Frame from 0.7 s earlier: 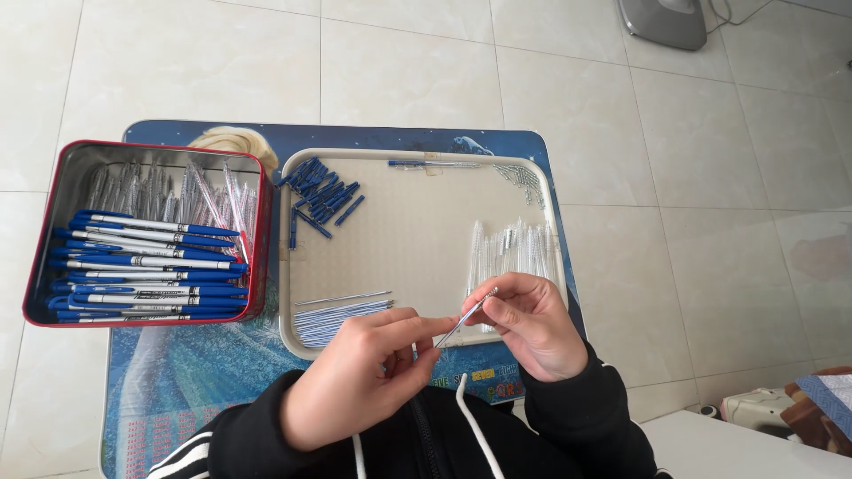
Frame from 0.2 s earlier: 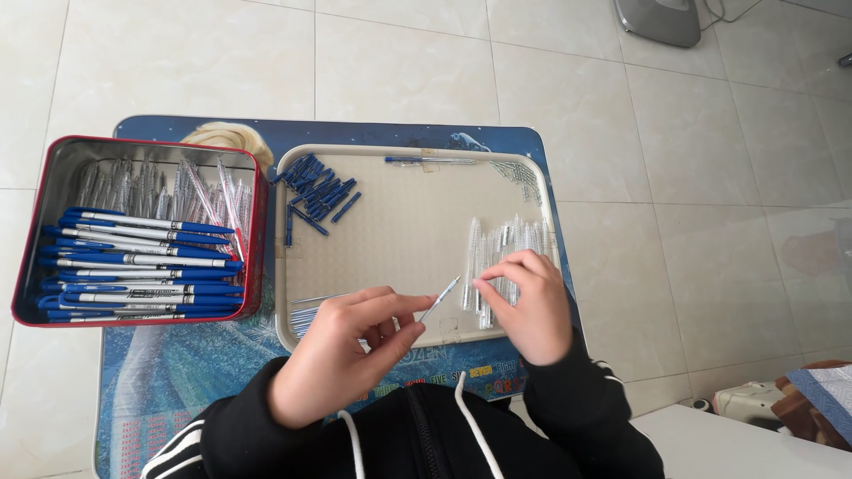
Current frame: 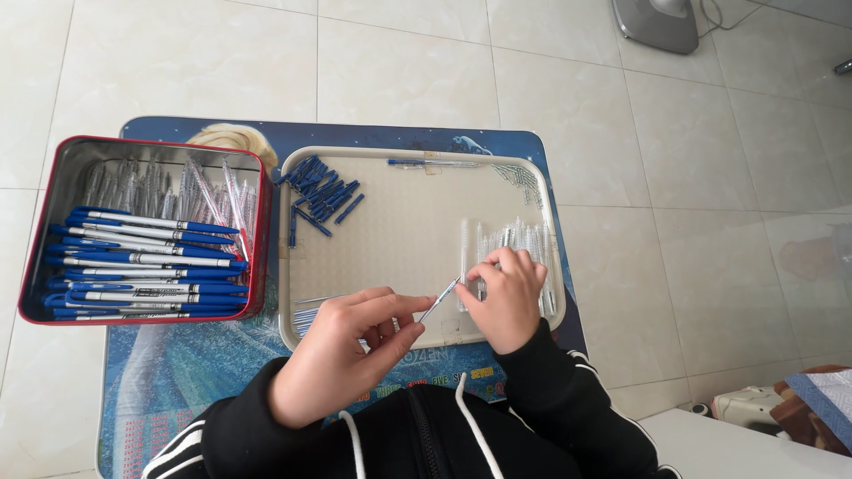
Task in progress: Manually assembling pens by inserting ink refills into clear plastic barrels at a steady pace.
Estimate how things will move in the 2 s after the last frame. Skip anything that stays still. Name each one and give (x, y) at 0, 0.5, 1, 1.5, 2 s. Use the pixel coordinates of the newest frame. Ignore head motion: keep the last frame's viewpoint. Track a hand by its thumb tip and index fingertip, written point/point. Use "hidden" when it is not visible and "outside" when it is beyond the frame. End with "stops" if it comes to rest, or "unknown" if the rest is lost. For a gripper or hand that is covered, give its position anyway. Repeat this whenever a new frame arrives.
thin ink refill: (437, 302) (422, 300) (441, 314) (453, 295) (488, 275)
clear plastic pen barrel: (463, 263) (476, 261) (497, 257) (463, 293) (495, 273)
left hand: (419, 331)/(435, 307) (404, 330)/(420, 305) (420, 340)/(439, 320) (416, 292)/(422, 272) (333, 227)/(330, 226)
right hand: (457, 284)/(472, 284) (461, 283)/(462, 278) (491, 266)/(483, 266) (477, 281)/(470, 288) (505, 265)/(485, 270)

